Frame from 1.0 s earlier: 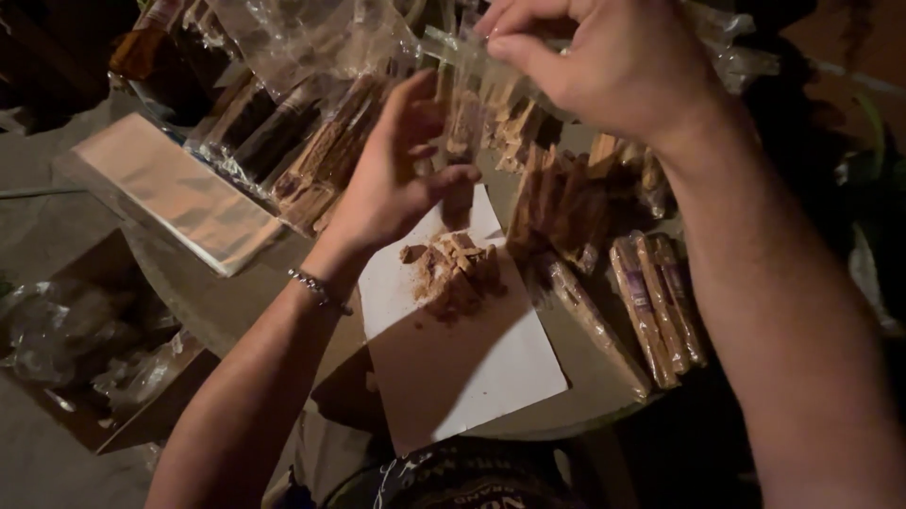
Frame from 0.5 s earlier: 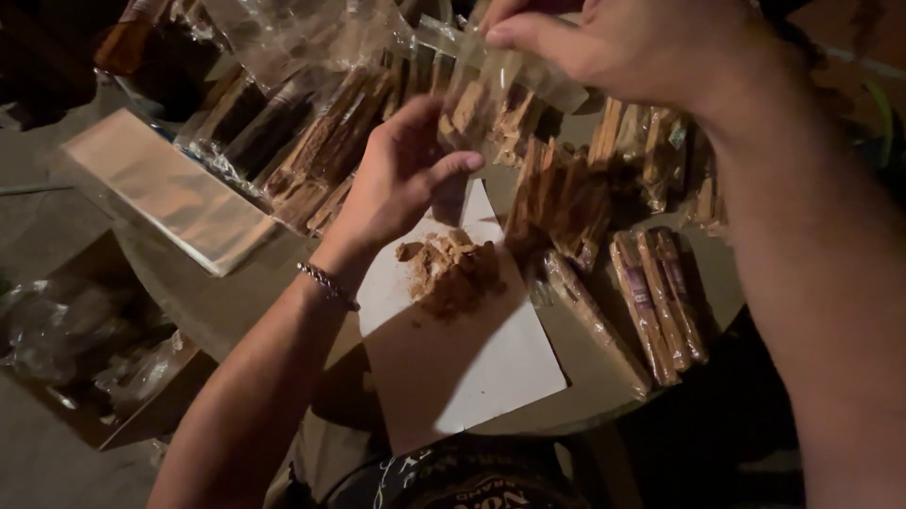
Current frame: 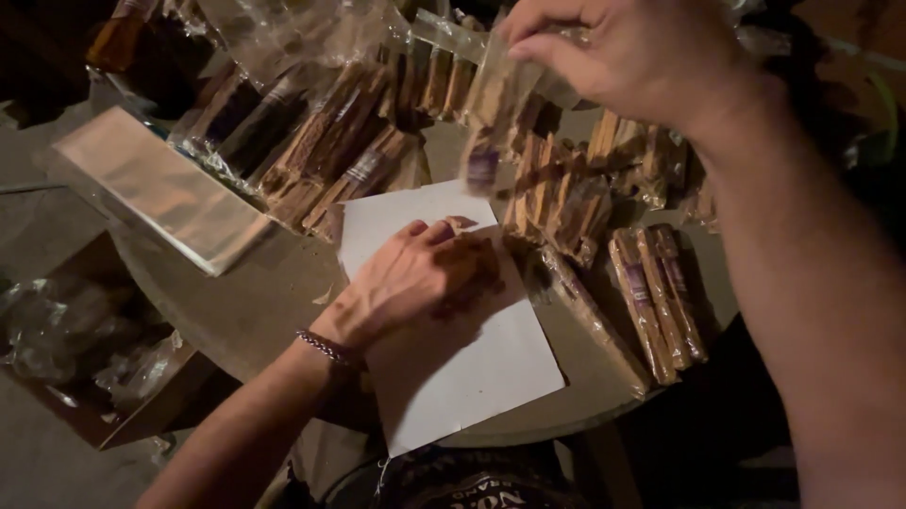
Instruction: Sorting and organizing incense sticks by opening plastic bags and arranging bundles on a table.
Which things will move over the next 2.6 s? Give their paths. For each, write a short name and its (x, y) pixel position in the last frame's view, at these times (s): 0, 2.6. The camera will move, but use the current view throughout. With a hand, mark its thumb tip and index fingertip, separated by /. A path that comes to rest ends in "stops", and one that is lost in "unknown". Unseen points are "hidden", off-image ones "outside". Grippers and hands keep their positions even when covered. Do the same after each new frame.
clear plastic bag of wood pieces with purple label: (491, 106) (471, 128)
left hand: (479, 286)/(489, 278) (427, 102)/(429, 99)
right hand: (514, 50)/(508, 44) (493, 73)/(490, 69)

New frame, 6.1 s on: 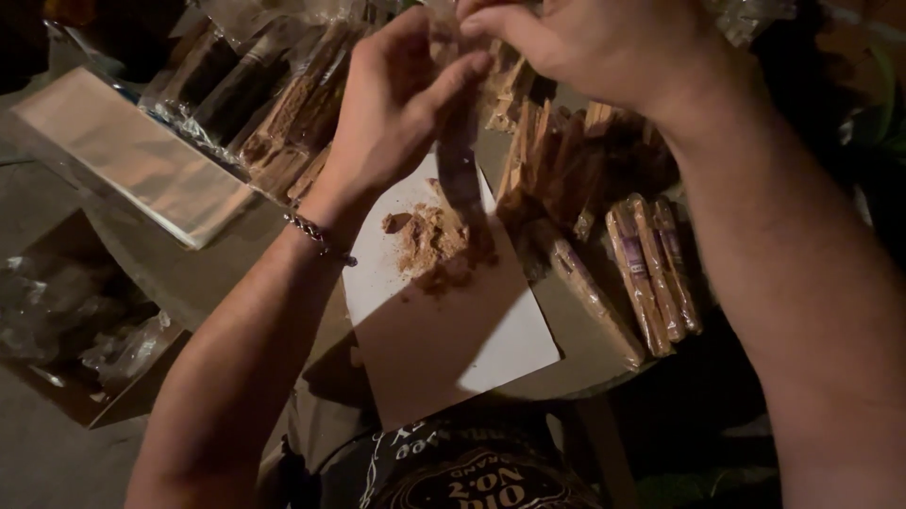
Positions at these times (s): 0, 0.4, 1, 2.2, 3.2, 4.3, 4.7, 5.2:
clear plastic bag of wood pieces with purple label: (456, 120) (446, 120) (471, 168) (440, 106) (373, 211) (551, 173) (569, 206) (569, 197)
short wood stick piece: hidden (481, 236) (481, 236) (481, 236) (481, 236) (481, 236) (478, 212) (476, 192)
left hand: (484, 60)/(485, 49) (450, 4)/outside (497, 35)/(513, 48) (456, 111)/(462, 107) (355, 77)/(338, 49) (608, 82)/(613, 71) (483, 226)/(481, 226) (460, 182)/(464, 195)

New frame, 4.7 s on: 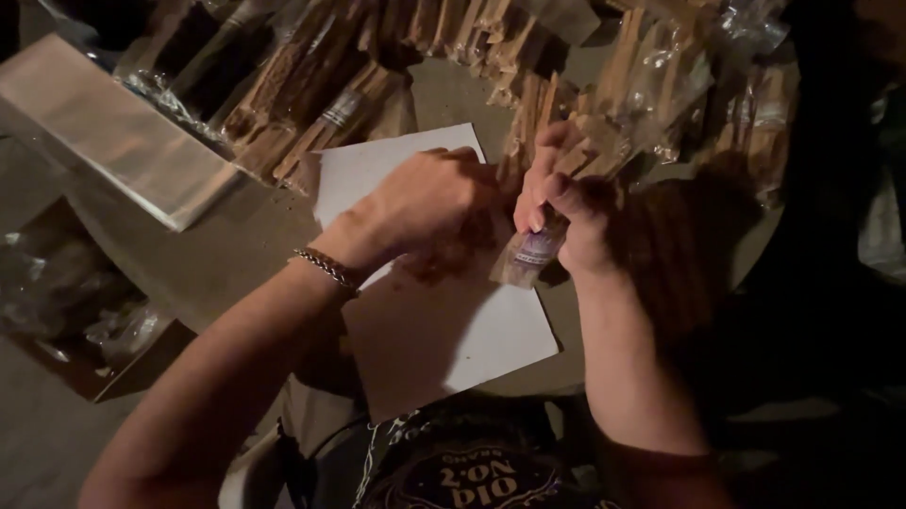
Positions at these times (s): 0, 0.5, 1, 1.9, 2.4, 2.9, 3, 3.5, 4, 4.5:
clear plastic bag of wood pieces with purple label: (569, 191) (569, 181) (578, 174) (559, 190) (548, 180) (541, 177) (551, 170) (535, 174) (520, 167) (509, 192)
short wood stick piece: (471, 200) (473, 172) hidden hidden hidden hidden hidden hidden hidden hidden
left hand: (479, 210)/(476, 211) (451, 164)/(456, 178) (617, 27)/(616, 51) (605, 130)/(559, 144) (603, 144)/(594, 135) (559, 106)/(612, 85) (588, 82)/(620, 87) (566, 111)/(612, 42) (546, 103)/(545, 132) (540, 152)/(537, 139)
right hand: (549, 177)/(539, 136) (525, 179)/(522, 164) (542, 252)/(552, 161) (490, 197)/(497, 243) (488, 207)/(514, 170) (537, 192)/(507, 172) (566, 176)/(519, 164) (545, 194)/(524, 153) (507, 202)/(568, 143) (491, 203)/(499, 162)

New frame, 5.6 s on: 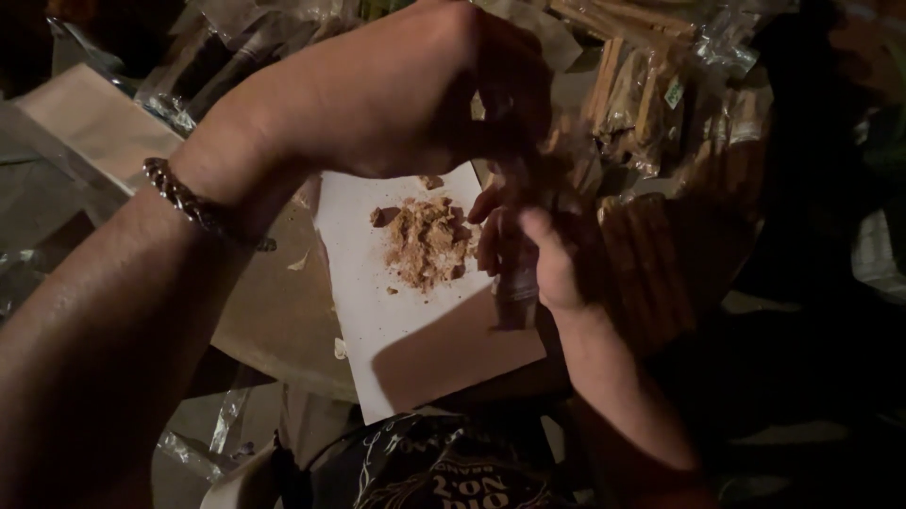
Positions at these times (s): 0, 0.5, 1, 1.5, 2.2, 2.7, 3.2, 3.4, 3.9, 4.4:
clear plastic bag of wood pieces with purple label: (521, 205) (525, 215) (536, 200) (544, 210) (527, 198) (514, 200) (440, 169) (433, 167) (435, 192) (438, 177)
left hand: (518, 147)/(520, 154) (541, 148)/(528, 168) (549, 106)/(554, 129) (542, 97)/(546, 99) (550, 61)/(548, 71) (499, 150)/(487, 82) (375, 16)/(377, 47) (345, 37)/(342, 59) (366, 65)/(379, 85) (355, 61)/(384, 81)
right hand: (516, 205)/(485, 180) (544, 175)/(501, 182) (565, 141)/(528, 135) (572, 165)/(540, 145) (476, 198)/(486, 158) (514, 176)/(498, 148) (490, 237)/(429, 175) (446, 278)/(430, 252) (460, 238)/(455, 237) (453, 248)/(449, 210)

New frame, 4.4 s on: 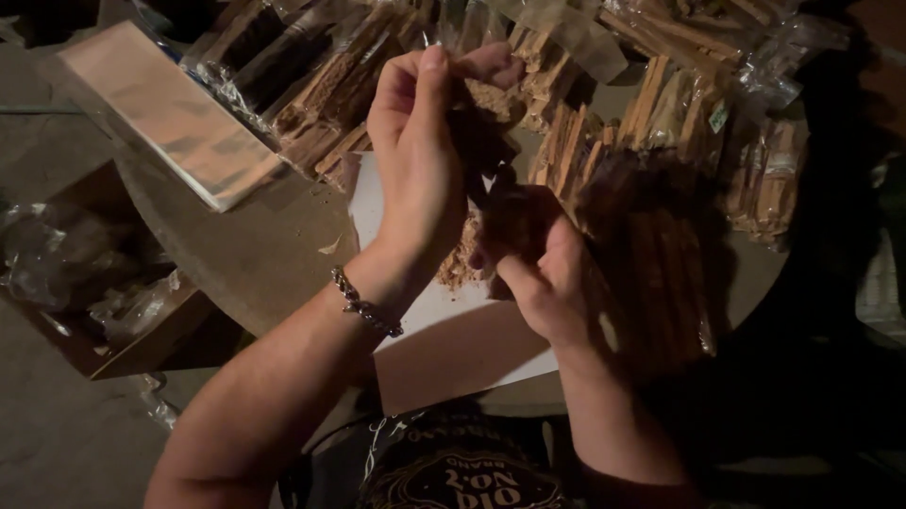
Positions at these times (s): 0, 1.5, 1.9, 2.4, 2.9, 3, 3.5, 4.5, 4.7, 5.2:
clear plastic bag of wood pieces with purple label: (493, 177) (498, 205) (507, 203) (517, 208) (535, 208) (539, 209) (469, 248) (460, 286) stops
left hand: (434, 50)/(456, 74) (451, 67)/(471, 87) (472, 79)/(489, 97) (499, 102)/(487, 128) (529, 89)/(515, 112) (522, 83)/(513, 103) (400, 192)/(393, 210) (417, 289)/(437, 275) (418, 289)/(439, 277) (434, 304)/(447, 291)
right hand: (493, 249)/(494, 211) (500, 265)/(471, 231) (505, 264)/(489, 235) (534, 248)/(485, 227) (568, 218)/(550, 164) (546, 239)/(548, 170) (480, 317)/(480, 267) (502, 326)/(502, 318) (493, 328)/(494, 312) (495, 316)/(498, 304)

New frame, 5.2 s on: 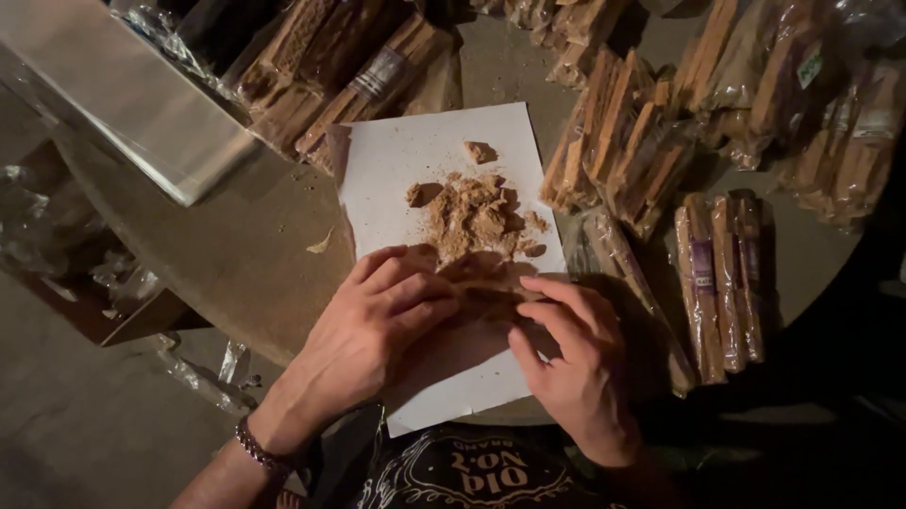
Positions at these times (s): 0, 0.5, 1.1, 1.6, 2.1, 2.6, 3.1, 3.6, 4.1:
clear plastic bag of wood pieces with purple label: (478, 294) (434, 303) (416, 306) (425, 311) (581, 342) (617, 298) (588, 208) (597, 288) (644, 264)
left hand: (447, 323)/(462, 303) (343, 307)/(303, 280) (349, 314)/(342, 286) (345, 316)/(347, 311) (732, 330)/(683, 270) (749, 159)/(784, 121) (573, 292)/(545, 196) (545, 328)/(595, 313) (595, 323)/(613, 292)
right hand: (517, 324)/(521, 313) (506, 336)/(512, 318) (459, 332)/(466, 283) (428, 329)/(405, 290) (543, 375)/(512, 294) (670, 366)/(619, 206) (598, 201)/(586, 138) (676, 247)/(673, 215) (752, 157)/(717, 165)

